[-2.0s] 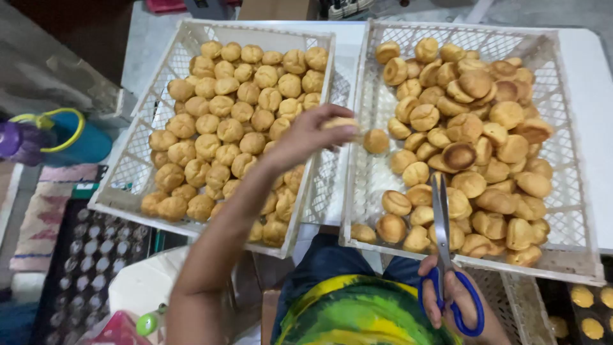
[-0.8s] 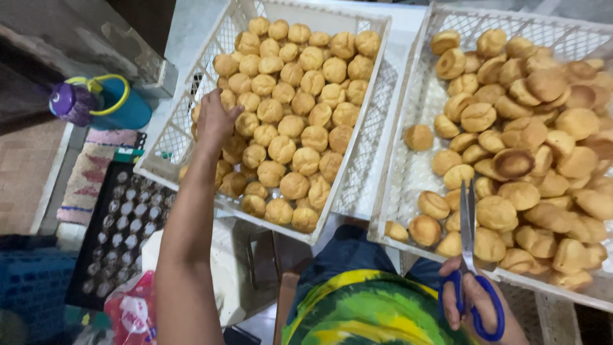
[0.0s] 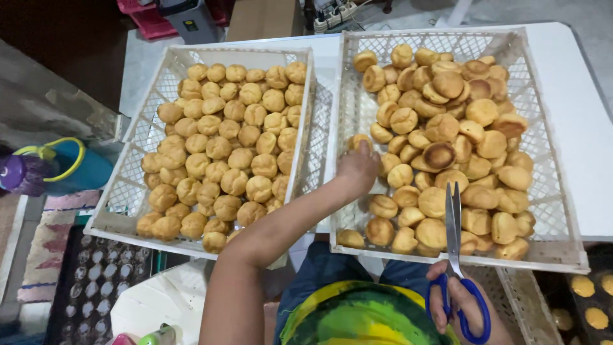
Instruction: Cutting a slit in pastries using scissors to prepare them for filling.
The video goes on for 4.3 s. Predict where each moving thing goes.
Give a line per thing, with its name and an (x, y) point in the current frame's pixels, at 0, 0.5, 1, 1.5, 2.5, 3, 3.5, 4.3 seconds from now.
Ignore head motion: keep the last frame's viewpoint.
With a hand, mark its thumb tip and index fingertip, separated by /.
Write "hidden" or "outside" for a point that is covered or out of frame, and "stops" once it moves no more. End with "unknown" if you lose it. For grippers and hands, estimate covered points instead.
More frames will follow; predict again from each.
blue-handled scissors: (454, 265) (453, 263) (439, 263) (404, 248) (411, 245) (422, 243) (418, 250) (439, 258)
round golden puff pastry: (360, 143) (374, 148) (396, 155) (383, 149) (402, 171) (403, 177) (397, 182) (283, 149)
left hand: (364, 171)/(371, 156) (364, 159)/(360, 146) (412, 146)/(416, 150) (395, 145)/(392, 128) (414, 167)/(410, 154) (417, 196)/(424, 167) (405, 204)/(423, 161) (293, 167)/(297, 142)
right hand: (453, 280)/(428, 277) (450, 278)/(428, 276) (425, 279)/(416, 273) (411, 275)/(381, 261) (399, 263)/(389, 260) (430, 269)/(395, 262) (418, 273)/(398, 273) (447, 272)/(419, 271)

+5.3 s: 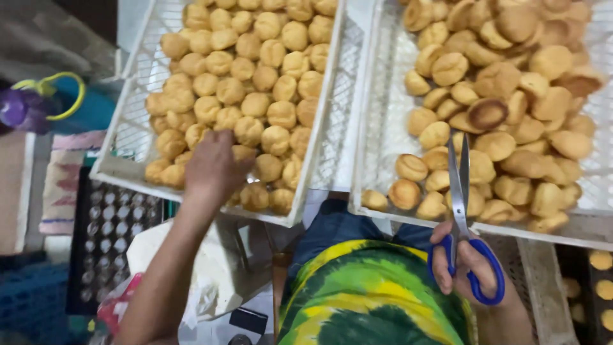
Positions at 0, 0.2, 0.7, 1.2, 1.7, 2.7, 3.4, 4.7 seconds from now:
blue-handled scissors: (460, 222) (477, 225) (492, 236) (460, 232) (444, 220) (444, 218) (451, 208) (465, 229)
round golden puff pastry: (229, 164) (218, 171) stops
round golden puff pastry: (411, 167) (411, 167) (423, 143) (439, 112) (426, 97) (430, 103) (448, 129) (426, 109)
left hand: (254, 157)/(232, 144) (379, 170)/(388, 134) (426, 182)/(429, 161) (455, 100)/(450, 87) (432, 88)/(432, 72) (441, 102)/(442, 76) (462, 137)/(465, 107) (438, 112)/(444, 91)
right hand: (464, 246)/(433, 240) (476, 247)/(447, 242) (489, 254)/(458, 249) (458, 256)/(428, 244) (446, 250)/(412, 236) (446, 245)/(413, 230) (437, 230)/(424, 226) (480, 249)/(438, 250)

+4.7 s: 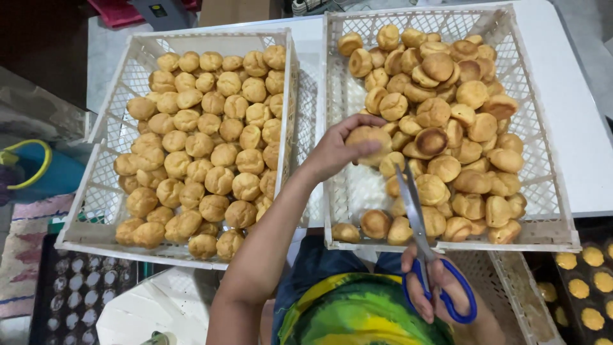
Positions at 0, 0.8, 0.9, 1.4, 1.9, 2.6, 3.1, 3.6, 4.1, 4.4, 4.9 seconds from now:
blue-handled scissors: (423, 247) (423, 235) (417, 237) (412, 238) (416, 240) (455, 254) (448, 252) (446, 247) (412, 237) (403, 236) (402, 239)
round golden puff pastry: (369, 144) (139, 171) (118, 179) (169, 178) (169, 181) stops
puff pastry with browned base: (375, 223) (375, 223) (375, 223) (375, 223) (375, 223) (379, 230) (380, 227) (407, 139) (374, 137) (369, 136) (377, 143)
left hand: (380, 145)/(384, 126) (141, 161)/(138, 157) (135, 175)/(123, 173) (187, 180)/(161, 168) (198, 157)/(171, 139) (388, 235)/(378, 236) (392, 245)/(376, 226) (392, 133)/(402, 115) (380, 128)/(377, 117) (378, 129)/(373, 117) (385, 137)/(386, 124)
right hand: (438, 265)/(405, 271) (430, 248)/(405, 253) (425, 249)/(401, 254) (421, 252)/(396, 256) (419, 256)/(396, 259) (456, 274)/(429, 273) (449, 272)/(424, 270) (440, 268)/(420, 262) (421, 260)/(385, 253) (414, 263)/(376, 253) (410, 263)/(378, 254)

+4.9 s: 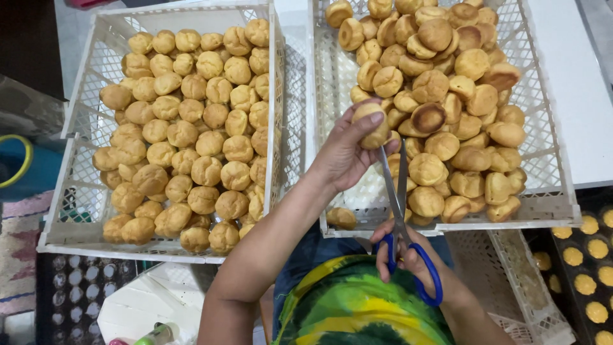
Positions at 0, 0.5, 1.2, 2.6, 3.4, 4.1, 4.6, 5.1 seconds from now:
blue-handled scissors: (399, 226) (406, 217) (413, 226) (408, 225) (459, 239) (453, 237) (417, 231) (420, 223)
puff pastry with browned base: (371, 126) (388, 140) (386, 156) (114, 173) (122, 184) stops
round golden puff pastry: (374, 133) (374, 133) (374, 133) (374, 133) (384, 129) (396, 125) (386, 126) (405, 150)
left hand: (379, 117)/(380, 102) (399, 139)/(397, 120) (401, 176)/(412, 123) (133, 170)/(108, 164) (373, 138)/(386, 127) (412, 150)/(398, 106) (399, 123)/(396, 103) (418, 151)/(415, 129)
right hand: (408, 253)/(375, 242) (398, 239)/(384, 237) (432, 255)/(386, 250) (421, 239)/(393, 246) (464, 261)/(433, 258) (455, 259)/(426, 255) (427, 260)/(391, 246) (423, 250)/(394, 236)

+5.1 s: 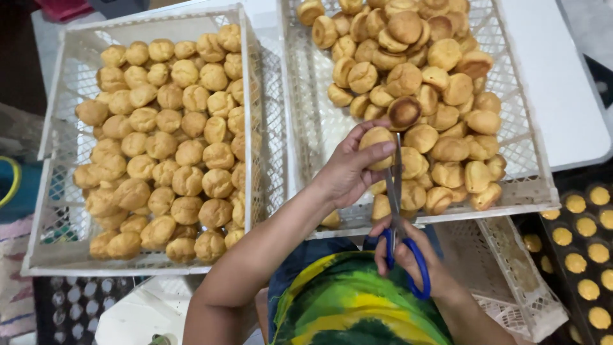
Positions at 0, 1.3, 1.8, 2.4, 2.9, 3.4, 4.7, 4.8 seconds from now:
blue-handled scissors: (397, 220) (419, 231) (412, 224) (395, 227) (405, 234) (449, 236) (392, 225) (392, 224)
round golden puff pastry: (377, 148) (353, 146) (115, 182) (98, 211) (84, 234) stops
pale golden puff pastry: (358, 143) (358, 143) (358, 143) (358, 143) (358, 143) hidden (362, 128) (365, 129)
left hand: (391, 148)/(387, 125) (364, 168)/(369, 127) (145, 180)/(120, 177) (86, 221)/(87, 216) (279, 136)/(290, 137) (360, 151)/(367, 136) (364, 104)/(363, 107) (366, 106)/(365, 107)
right hand: (399, 248)/(374, 234) (444, 252)/(403, 258) (426, 239)/(397, 243) (405, 245)/(381, 250) (412, 256)/(388, 257) (455, 256)/(427, 255) (395, 252)/(371, 241) (393, 251)/(371, 240)

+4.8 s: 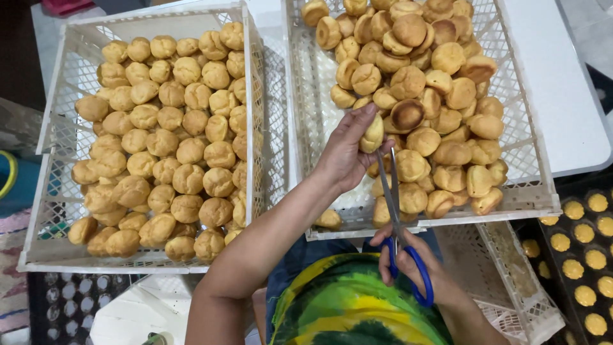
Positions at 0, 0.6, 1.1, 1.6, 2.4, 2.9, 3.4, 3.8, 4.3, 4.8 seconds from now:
blue-handled scissors: (397, 228) (403, 219) (409, 228) (409, 226) (407, 228) (414, 237) (473, 247) (470, 243) (426, 237) (410, 238)
pale golden puff pastry: (372, 132) (390, 151) (382, 156) (374, 154) (118, 222) hidden hidden hidden hidden hidden
puff pastry with dark brown base: (406, 114) (406, 114) (406, 114) (406, 114) (406, 114) (406, 114) (406, 114) (401, 106) (393, 136) (383, 135)
left hand: (373, 109)/(371, 110) (397, 136)/(394, 131) (396, 175)/(407, 129) (387, 176)/(398, 130) (137, 226)/(114, 216) (197, 188)/(175, 176) (446, 153)/(459, 150) (411, 137)/(423, 136) (404, 137)/(390, 114) (393, 126)/(390, 111)
right hand: (398, 256)/(375, 244) (396, 240)/(383, 240) (424, 252)/(386, 252) (428, 245)/(389, 252) (417, 242)/(390, 242) (417, 256)/(394, 256) (470, 266)/(443, 260) (467, 257)/(438, 256) (434, 272)/(399, 252) (421, 272)/(384, 252)

